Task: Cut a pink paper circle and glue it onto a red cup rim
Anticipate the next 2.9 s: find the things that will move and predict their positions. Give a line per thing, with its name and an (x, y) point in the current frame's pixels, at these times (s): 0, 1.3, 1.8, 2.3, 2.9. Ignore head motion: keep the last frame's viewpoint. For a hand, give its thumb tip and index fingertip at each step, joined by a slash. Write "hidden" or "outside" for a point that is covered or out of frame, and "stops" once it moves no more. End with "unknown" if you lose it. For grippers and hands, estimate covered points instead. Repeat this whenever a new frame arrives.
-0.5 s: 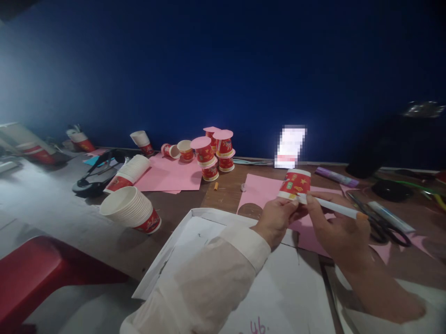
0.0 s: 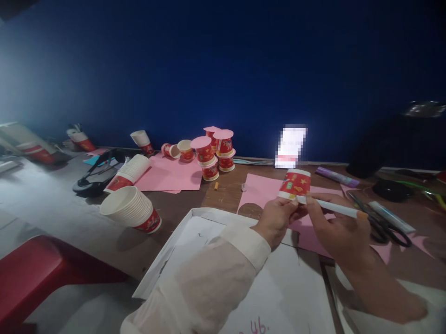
red paper cup with gold stars: (295, 185) (296, 186) (286, 183) stops
white marker with orange end: (330, 207) (331, 205) (323, 171) (315, 165) (307, 160)
left hand: (308, 196)/(305, 202) (307, 199)/(305, 202) (288, 196)/(292, 195) stops
right hand: (309, 198)/(307, 200) (309, 197)/(309, 198) (313, 170)/(311, 157) unknown

